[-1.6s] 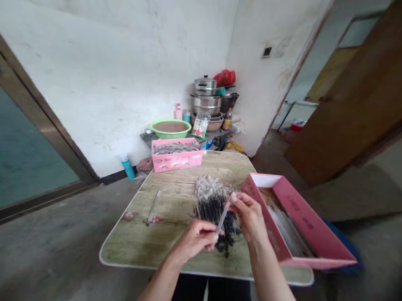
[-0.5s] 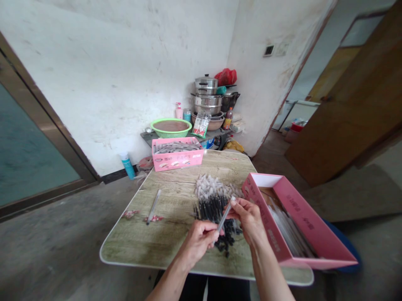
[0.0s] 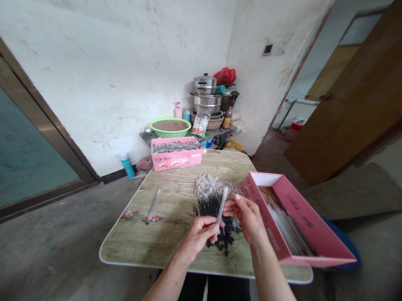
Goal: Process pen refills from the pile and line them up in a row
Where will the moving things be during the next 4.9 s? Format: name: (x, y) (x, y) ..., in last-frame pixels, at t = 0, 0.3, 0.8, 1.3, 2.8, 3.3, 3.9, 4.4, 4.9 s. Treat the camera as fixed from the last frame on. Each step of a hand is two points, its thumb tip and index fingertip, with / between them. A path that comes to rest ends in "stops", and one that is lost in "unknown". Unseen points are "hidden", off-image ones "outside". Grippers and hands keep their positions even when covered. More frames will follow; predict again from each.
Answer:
translucent pen barrel: (221, 209) (205, 206) (206, 209) (208, 211) (201, 208) stops
clear pen tip cone: (225, 191) (205, 184) (202, 191) (201, 195) (188, 191) (186, 192) (185, 194) (188, 196) (188, 195)
black pen end plug: hidden hidden hidden (232, 237) (214, 225) (215, 225) stops
left hand: (221, 224)/(225, 225) (209, 216)/(211, 213) (210, 216)/(211, 215) (214, 217)/(213, 216) (212, 216)/(210, 215) (214, 217)/(211, 217) (212, 217)/(210, 218) stops
right hand: (236, 197)/(228, 198) (235, 224)/(233, 226) (235, 243)/(232, 247) (234, 236)/(235, 236) (217, 228)/(217, 226) (219, 226)/(217, 229) (217, 228)/(213, 230) (221, 224)/(215, 238) (222, 224)/(215, 238)

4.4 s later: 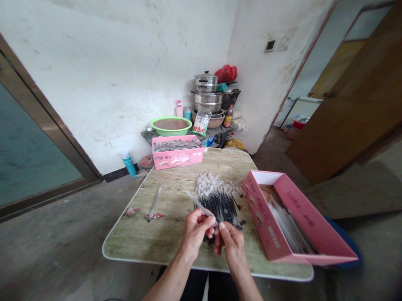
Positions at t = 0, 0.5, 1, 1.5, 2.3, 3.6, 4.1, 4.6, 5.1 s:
translucent pen barrel: (202, 208) (202, 208) (201, 207) (202, 207) (202, 218) (202, 221) (205, 218) (177, 207) (159, 199)
clear pen tip cone: (188, 194) (189, 193) (187, 193) (188, 193) (189, 199) hidden hidden hidden (163, 190)
left hand: (216, 216)/(214, 219) (215, 216)/(213, 218) (215, 215)/(213, 217) (215, 214)/(213, 216) (189, 196)/(197, 198) (194, 198)/(201, 204) (198, 202)/(205, 200) unknown
right hand: (221, 222)/(215, 236) (222, 222)/(216, 235) (220, 224)/(216, 230) (220, 224)/(217, 233) (216, 240)/(217, 257) (211, 242)/(205, 250) (212, 237)/(207, 244) (212, 237)/(208, 234) (219, 240)/(214, 238)

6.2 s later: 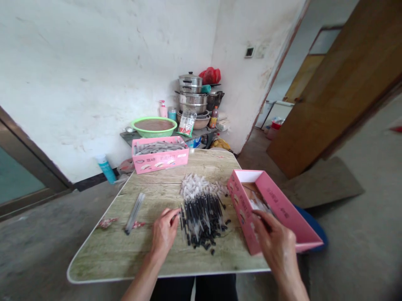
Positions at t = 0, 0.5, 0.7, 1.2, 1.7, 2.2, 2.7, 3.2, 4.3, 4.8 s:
translucent pen barrel: hidden (255, 207) (257, 202) (184, 214) (168, 213) stops
left hand: (177, 216)/(182, 211) (176, 216)/(181, 212) (175, 214)/(180, 210) (191, 220)/(194, 219) (174, 213)/(175, 216) (171, 212)/(174, 211) (167, 207)/(172, 207) (172, 211)/(176, 211) stops
right hand: (254, 217)/(250, 214) (259, 215)/(260, 217) (267, 211)/(267, 215) (195, 231)/(192, 240) (201, 219)/(201, 221) (203, 218)/(202, 223) (196, 250)/(197, 259) (194, 249)/(195, 258) (193, 233)/(190, 237) (221, 219)/(215, 228)

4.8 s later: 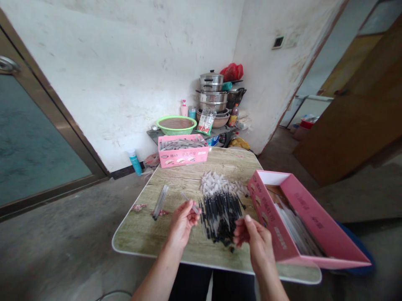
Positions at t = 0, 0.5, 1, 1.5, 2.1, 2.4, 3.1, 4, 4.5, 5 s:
translucent pen barrel: (191, 204) (189, 203) (192, 204) (203, 209) stops
black pen end plug: hidden hidden hidden (224, 233) (218, 225) (218, 224) stops
left hand: (195, 202)/(197, 206) (193, 201)/(194, 204) (195, 203)/(199, 206) (207, 208)/(211, 212) (209, 210)/(212, 213) stops
right hand: (244, 218)/(236, 226) (247, 233)/(245, 239) (232, 247)/(236, 254) (227, 232)/(225, 228) (219, 228)/(221, 228) (218, 228)/(221, 229) (219, 227)/(221, 227) (221, 223)/(220, 229) (224, 222)/(220, 234) (222, 223)/(219, 227)

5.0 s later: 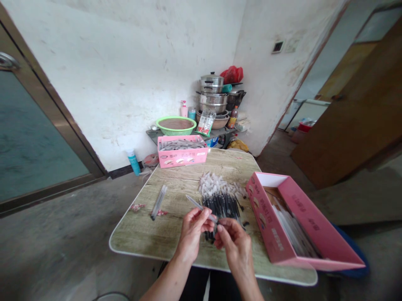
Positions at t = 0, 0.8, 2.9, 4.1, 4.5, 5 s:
translucent pen barrel: (202, 209) (203, 209) (189, 202) (211, 213) (216, 222) (217, 222)
black pen end plug: (219, 222) (219, 222) (199, 220) hidden hidden hidden
clear pen tip cone: hidden hidden hidden (224, 194) (231, 202) (230, 208)
left hand: (209, 211)/(211, 213) (209, 211)/(212, 213) (195, 203)/(197, 207) (211, 220)/(214, 216) (216, 229)/(220, 223) (215, 230)/(219, 230)

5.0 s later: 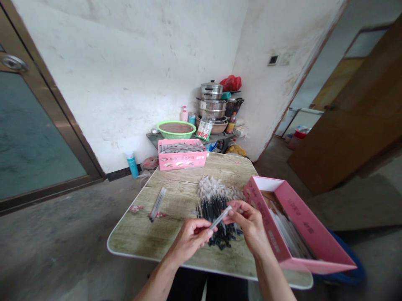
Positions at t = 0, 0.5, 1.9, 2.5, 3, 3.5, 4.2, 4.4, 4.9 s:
translucent pen barrel: (216, 222) (217, 223) (225, 223) (215, 223) (212, 229) (215, 229) (174, 199) (168, 194) (165, 195)
clear pen tip cone: (229, 209) (230, 216) hidden (213, 207) hidden hidden hidden (169, 189) (167, 191)
left hand: (213, 230)/(217, 231) (215, 229)/(216, 237) (221, 229)/(224, 237) (208, 208)/(211, 206) (208, 210)/(215, 217) (211, 210)/(217, 219) unknown
right hand: (231, 210)/(229, 205) (233, 215)/(232, 215) (237, 208)/(237, 224) (216, 231)/(216, 243) (214, 244)/(211, 246) (220, 238)/(214, 254) (215, 237)/(215, 252) (219, 240)/(218, 254) (230, 239)/(227, 250)

